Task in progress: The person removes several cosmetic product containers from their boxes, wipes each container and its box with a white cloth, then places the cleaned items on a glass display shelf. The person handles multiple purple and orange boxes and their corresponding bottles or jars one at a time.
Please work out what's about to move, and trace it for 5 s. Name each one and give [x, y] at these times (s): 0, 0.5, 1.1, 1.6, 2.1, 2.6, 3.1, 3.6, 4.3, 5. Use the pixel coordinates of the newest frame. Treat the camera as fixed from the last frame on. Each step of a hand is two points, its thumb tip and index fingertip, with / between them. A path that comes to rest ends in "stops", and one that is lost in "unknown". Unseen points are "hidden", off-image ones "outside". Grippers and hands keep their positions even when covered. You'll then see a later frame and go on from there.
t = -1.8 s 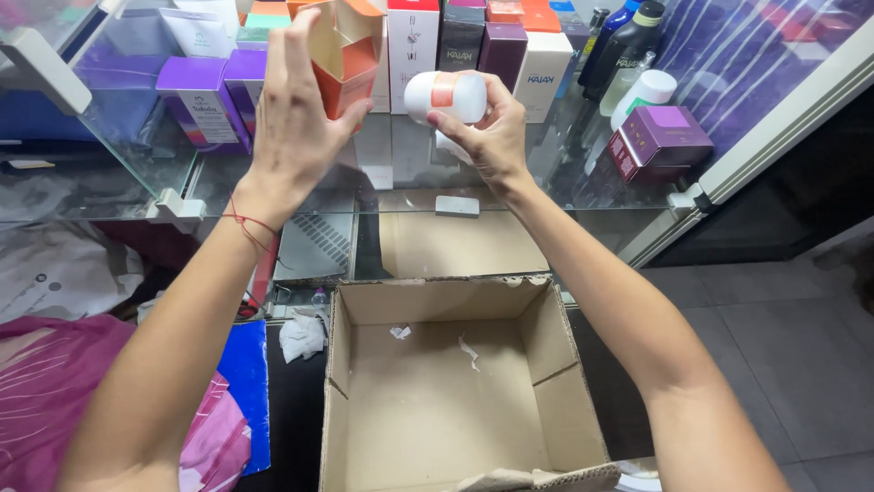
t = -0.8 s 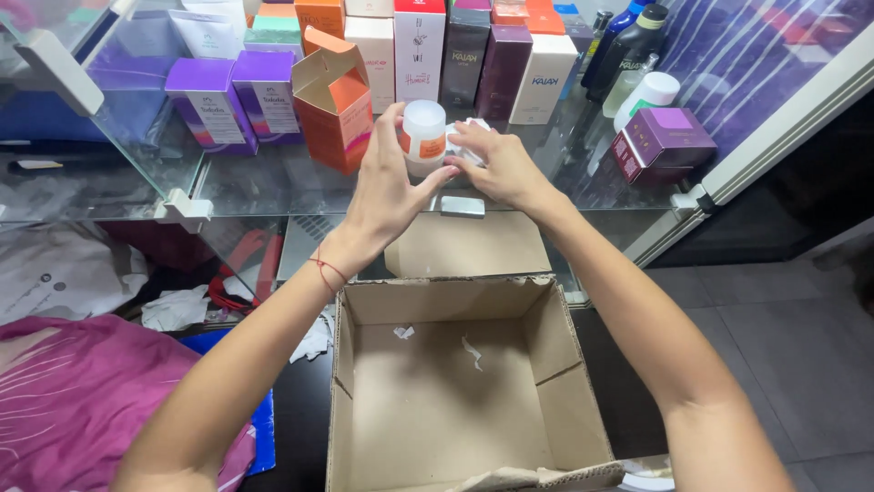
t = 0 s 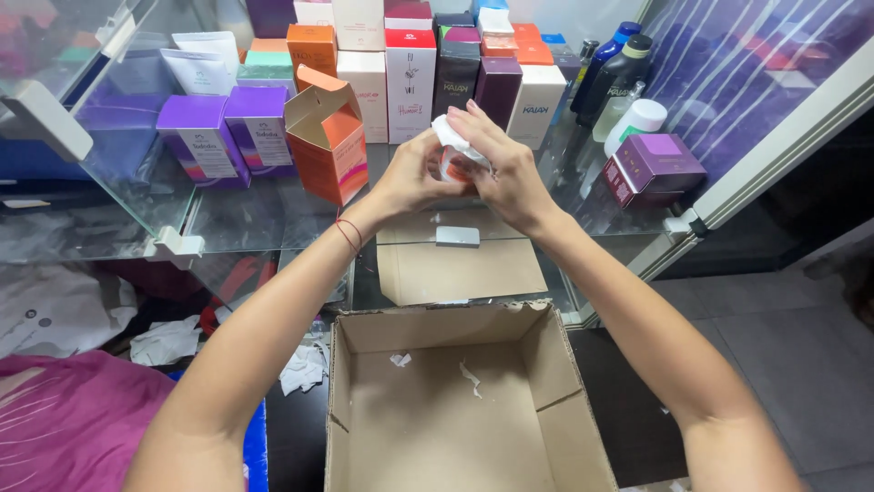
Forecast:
white roll-on bottle with orange label: [456, 161] [447, 123] [438, 128] [443, 119] [442, 133] [452, 138] [474, 161] [469, 146] [467, 143] [423, 125]
white wiping cloth: [457, 137] [452, 130] [435, 134] [430, 154] [446, 115] [473, 106] [447, 151] [416, 207] stops
left hand: [477, 192]/[464, 151] [444, 125]/[452, 121] [421, 103]/[453, 115] [413, 115]/[445, 123] [440, 132]/[462, 135] [464, 167]/[445, 109] [473, 187]/[480, 129] [468, 172]/[460, 121] [447, 177]/[417, 130] [356, 166]/[290, 127]
right hand: [448, 156]/[446, 117] [465, 150]/[439, 118] [458, 145]/[430, 115] [451, 173]/[422, 144] [445, 156]/[452, 96] [476, 142]/[457, 137] [489, 113]/[454, 154] [485, 139]/[469, 135] [447, 167]/[477, 122] [408, 161]/[455, 100]

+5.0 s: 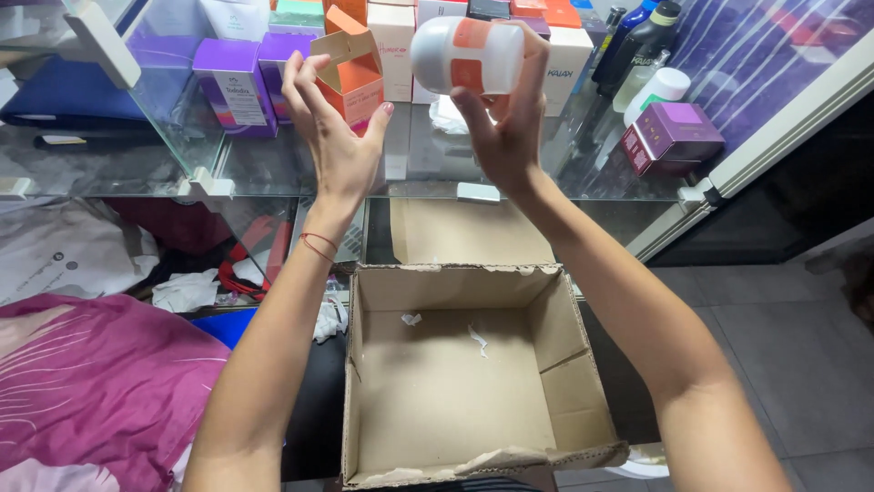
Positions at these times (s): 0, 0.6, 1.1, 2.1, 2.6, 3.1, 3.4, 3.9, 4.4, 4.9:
orange product box: [351, 75] [360, 109] [372, 114] [394, 112] [385, 116] [388, 115] [400, 115] [419, 116] [417, 130] [423, 128]
white roll-on bottle with orange label: [467, 56] [378, 53] [388, 86] hidden hidden hidden hidden hidden hidden hidden
white wiping cloth: [448, 116] [448, 116] [448, 116] [448, 116] [448, 116] [448, 116] [462, 110] [473, 97] [414, 81] [432, 84]
left hand: [386, 109]/[328, 58] [393, 118]/[342, 58] [406, 125]/[364, 59] [412, 127]/[393, 86] [408, 123]/[370, 92] [415, 122]/[379, 82] [419, 130]/[379, 71] [431, 151]/[407, 102] [424, 149]/[411, 119] [433, 154]/[415, 111]
right hand: [449, 93]/[501, 32] [364, 89]/[399, 15] [377, 101]/[390, 66] [399, 78]/[410, 38] [391, 105]/[393, 93] [393, 117]/[395, 106] [457, 112]/[463, 87] [478, 113]/[486, 117] [408, 123]/[402, 70] [436, 123]/[415, 83]

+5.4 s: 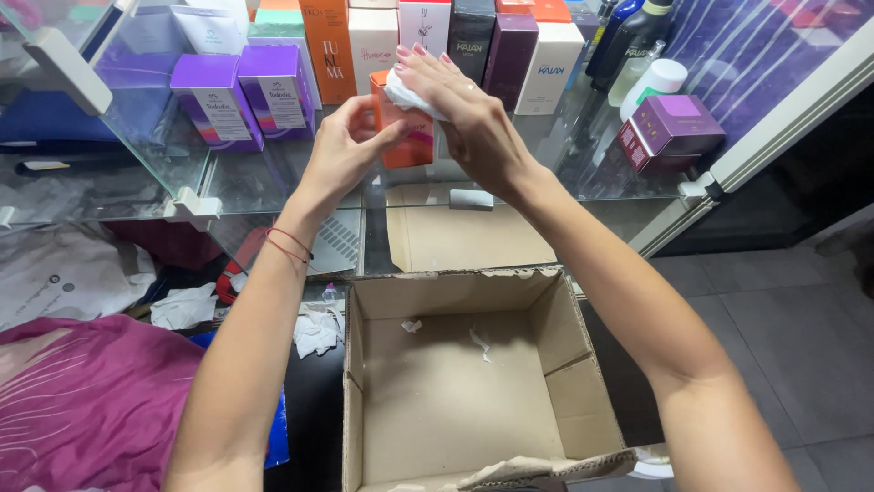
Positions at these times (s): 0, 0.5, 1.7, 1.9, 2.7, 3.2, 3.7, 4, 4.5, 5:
orange product box: [403, 123] [379, 99] [438, 59] [432, 54] [452, 89] [461, 99] [458, 82] [468, 84] [393, 76] [379, 93]
white wiping cloth: [410, 93] [384, 146] [479, 25] [474, 73] [474, 55] [474, 43] [474, 106] [473, 135] [465, 116] [464, 134]
left hand: [406, 132]/[390, 106] [358, 87]/[375, 97] [467, 91]/[436, 45] [461, 93]/[422, 39] [452, 105]/[442, 49] [457, 127]/[429, 51] [468, 121]/[430, 48] [458, 122]/[440, 49] [406, 101]/[365, 49] [382, 112]/[349, 65]
right hand: [418, 118]/[395, 74] [395, 162]/[360, 154] [484, 50]/[466, 23] [474, 60]/[447, 47] [461, 72]/[441, 67] [497, 48]/[462, 57] [476, 81]/[462, 77] [465, 92]/[453, 95] [473, 92]/[470, 96] [471, 112]/[478, 85]

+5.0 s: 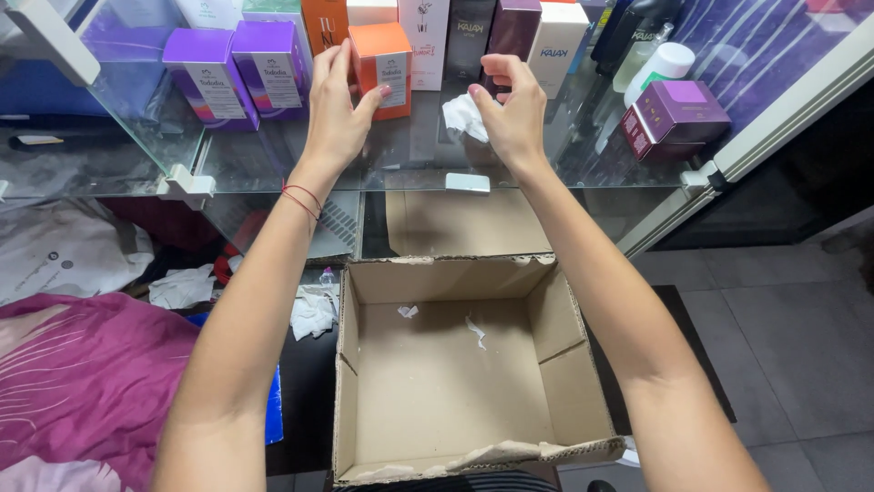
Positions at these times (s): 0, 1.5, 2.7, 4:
left hand: [384, 89]/[352, 40] [429, 266]/[453, 251] [408, 263]/[421, 219] [309, 203]/[376, 169]
right hand: [474, 91]/[483, 64] [486, 94]/[482, 83] [492, 94]/[485, 85] [639, 192]/[559, 163]

